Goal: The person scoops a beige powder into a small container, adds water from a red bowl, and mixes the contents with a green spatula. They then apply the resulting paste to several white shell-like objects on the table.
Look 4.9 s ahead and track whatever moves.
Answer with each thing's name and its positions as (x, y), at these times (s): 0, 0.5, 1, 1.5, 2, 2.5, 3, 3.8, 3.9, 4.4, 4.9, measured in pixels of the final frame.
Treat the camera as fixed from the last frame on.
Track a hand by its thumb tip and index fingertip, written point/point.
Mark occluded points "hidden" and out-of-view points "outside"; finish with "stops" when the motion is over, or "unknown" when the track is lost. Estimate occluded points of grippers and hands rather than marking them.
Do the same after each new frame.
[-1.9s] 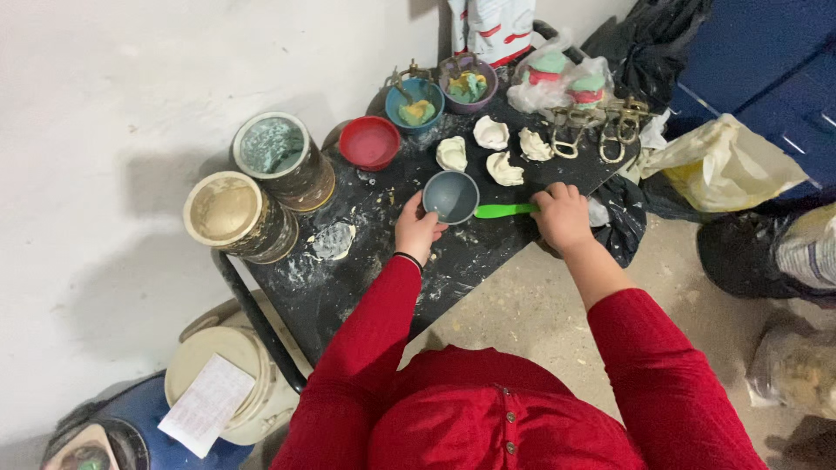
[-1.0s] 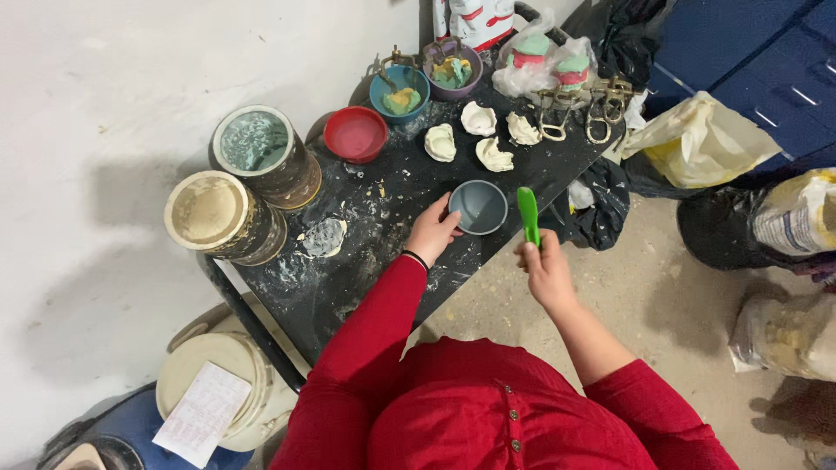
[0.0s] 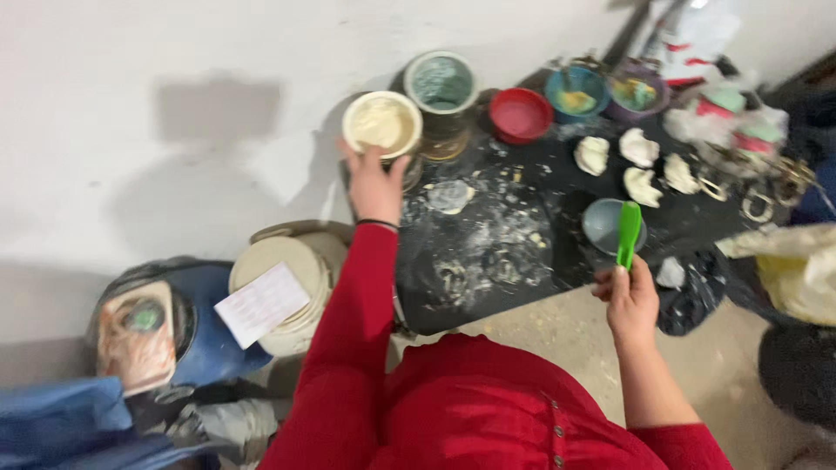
green spatula: (627, 242) (605, 233) (636, 241) (596, 214) (601, 223) (662, 226) (638, 238) (593, 232) (600, 231) (643, 225) (643, 233)
tall jar of beige powder: (383, 137) (478, 186) (545, 212) (555, 210) (555, 211) (557, 209) (554, 207) (559, 217) (558, 217) (556, 212) (553, 209)
left hand: (404, 160)/(385, 155) (470, 227)/(450, 209) (529, 242)/(530, 212) (554, 241)/(552, 215) (556, 242)/(554, 222) (559, 240)/(559, 217) (556, 233)/(556, 215) (562, 249)/(563, 230) (562, 249)/(563, 229) (558, 244)/(559, 222) (556, 236)/(555, 216)
right hand: (622, 270)/(619, 254) (599, 266)/(606, 259) (660, 260)/(675, 253) (605, 218)/(603, 206) (634, 220)/(621, 219) (708, 228)/(694, 224) (639, 254)/(647, 240) (613, 224)/(602, 227) (625, 225)/(615, 227) (681, 223)/(668, 221) (646, 253)/(650, 237)

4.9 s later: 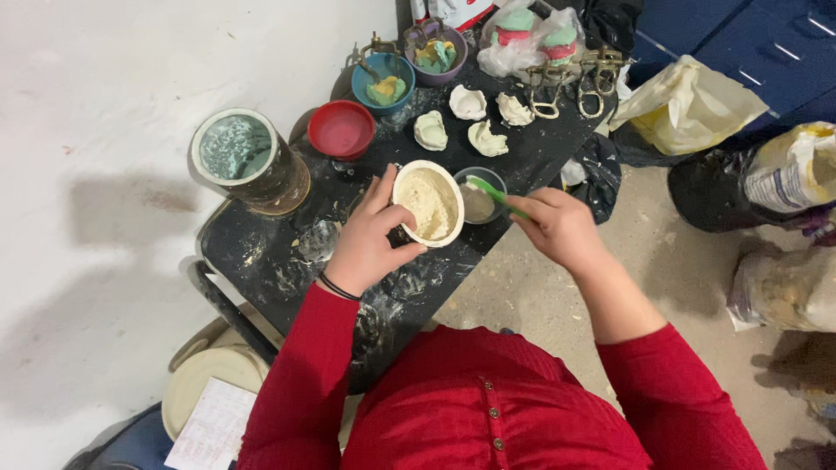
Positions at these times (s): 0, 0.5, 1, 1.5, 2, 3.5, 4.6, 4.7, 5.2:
green spatula: (500, 197) (457, 232) (464, 228) (539, 194) (522, 221) (506, 278) (532, 244) (505, 251) (483, 238)
right hand: (512, 214)/(508, 199) (459, 213)/(455, 209) (484, 196)/(481, 200) (557, 164)/(552, 165) (516, 202)/(510, 192) (527, 178)/(520, 176) (550, 181)/(540, 172) (501, 199)/(493, 188) (475, 201)/(469, 199)

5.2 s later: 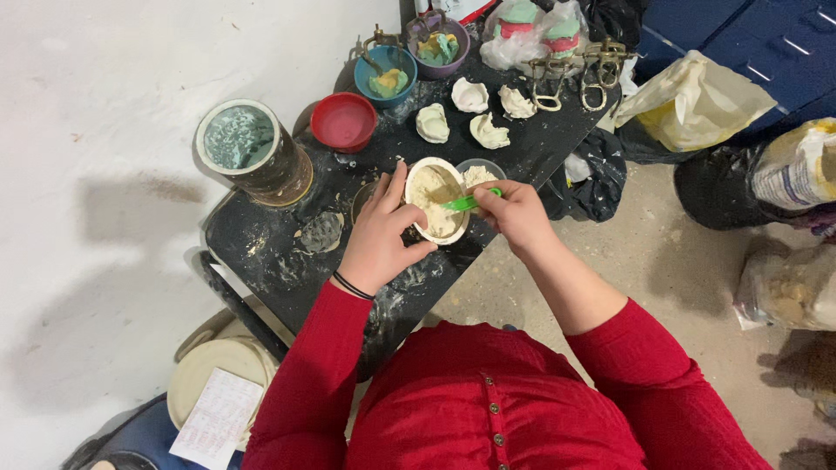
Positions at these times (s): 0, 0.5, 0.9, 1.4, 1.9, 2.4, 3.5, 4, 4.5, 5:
small gray mixing bowl: (479, 180) (479, 180) (479, 180) (479, 180) (479, 180) (479, 180) (407, 204) (441, 203) (464, 194) (463, 195)
green spatula: (466, 201) (476, 192) (516, 177) (501, 188) (493, 200) (471, 219) stops
tall jar of beige powder: (425, 204) (425, 201) (407, 195) (362, 210) (233, 232) (225, 233) stops
red bowl: (344, 121) (344, 121) (344, 121) (344, 121) (344, 121) (344, 121) (342, 123) (428, 108) (528, 147) (525, 154)
left hand: (432, 242)/(422, 227) (433, 243)/(425, 224) (409, 231)/(398, 217) (356, 241)/(339, 232) (245, 256)/(220, 260) (347, 237)/(341, 225) (394, 228)/(377, 203) (422, 216)/(414, 193) (443, 196)/(435, 177) (445, 236)/(436, 215)
right hand: (475, 193)/(469, 191) (501, 178)/(495, 178) (535, 179)/(533, 170) (518, 168)/(516, 176) (492, 186)/(487, 192) (486, 138)/(485, 135) (364, 149)/(365, 138) (453, 151)/(460, 134) (540, 190)/(550, 174) (539, 192)/(549, 180)

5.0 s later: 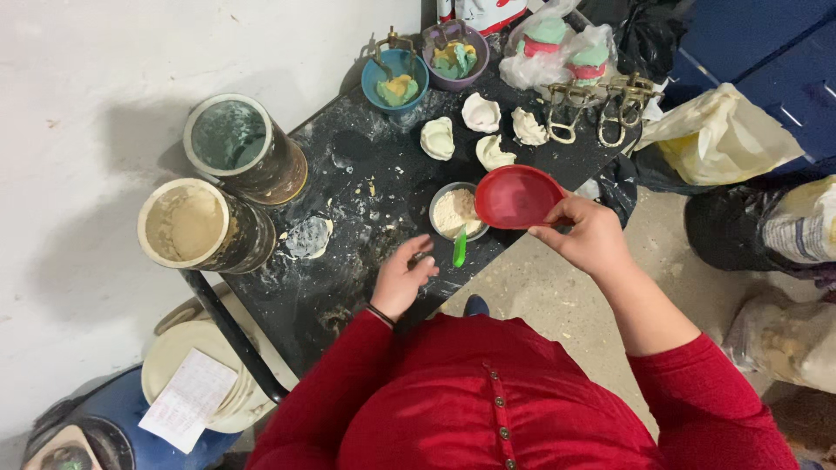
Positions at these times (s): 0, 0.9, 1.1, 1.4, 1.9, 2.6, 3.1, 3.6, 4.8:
green spatula: (460, 244) (460, 244) (460, 244) (460, 244) (460, 244) (460, 244) (460, 244) (460, 244) (489, 214)
red bowl: (520, 197) (520, 195) (520, 195) (522, 196) (522, 196) (400, 142) (333, 127) stops
left hand: (430, 260)/(426, 235) (449, 288)/(452, 271) (449, 287)/(452, 269) (448, 286)/(451, 268) (439, 267)/(440, 253) (419, 252)/(418, 239) (405, 255)/(404, 241) (447, 246)/(420, 185) (470, 250)/(460, 183)
right hand: (534, 230)/(546, 219) (535, 226)/(548, 218) (533, 228)/(547, 218) (536, 228)/(549, 219) (538, 227)/(551, 216) (428, 172)/(432, 157) (356, 155)/(358, 144) (468, 246)/(468, 222) (475, 219)/(474, 211)

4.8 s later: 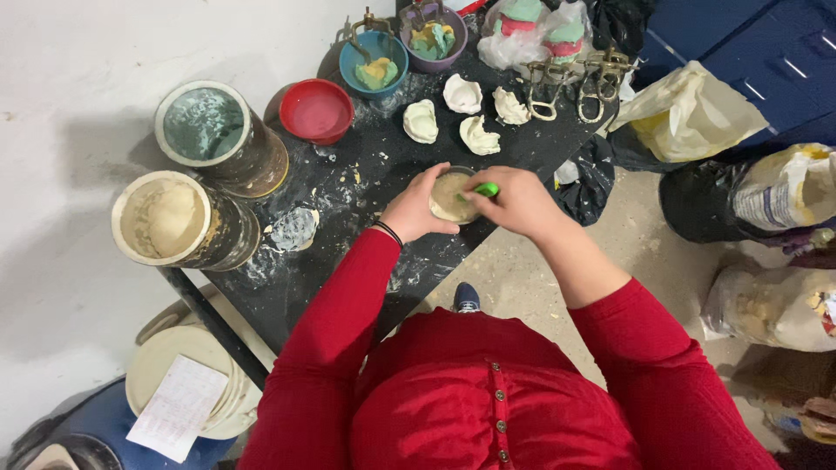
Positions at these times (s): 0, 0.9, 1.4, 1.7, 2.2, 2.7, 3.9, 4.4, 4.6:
green spatula: (479, 192) (483, 189) (484, 183) (476, 185) (476, 182) (477, 189) (481, 174) (475, 181) (493, 183)

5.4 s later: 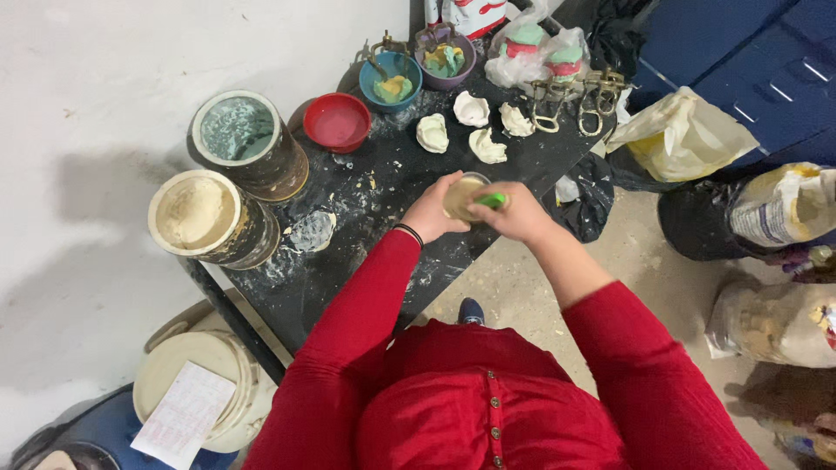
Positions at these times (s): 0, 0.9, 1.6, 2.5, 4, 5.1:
small gray mixing bowl: (466, 197) (469, 197) (468, 200) (494, 204) (471, 192) (470, 192)
green spatula: (487, 201) (491, 208) (500, 193) (500, 176) hidden hidden
left hand: (471, 227)/(461, 170) (473, 229)/(460, 170) (462, 236)/(451, 166) (472, 179)/(481, 169) (441, 169)/(459, 168) (442, 170)/(459, 173)
right hand: (467, 208)/(467, 202) (471, 215)/(473, 207) (481, 195)/(495, 176) (506, 160)/(511, 163) (500, 182)/(509, 188) (497, 191)/(508, 200)

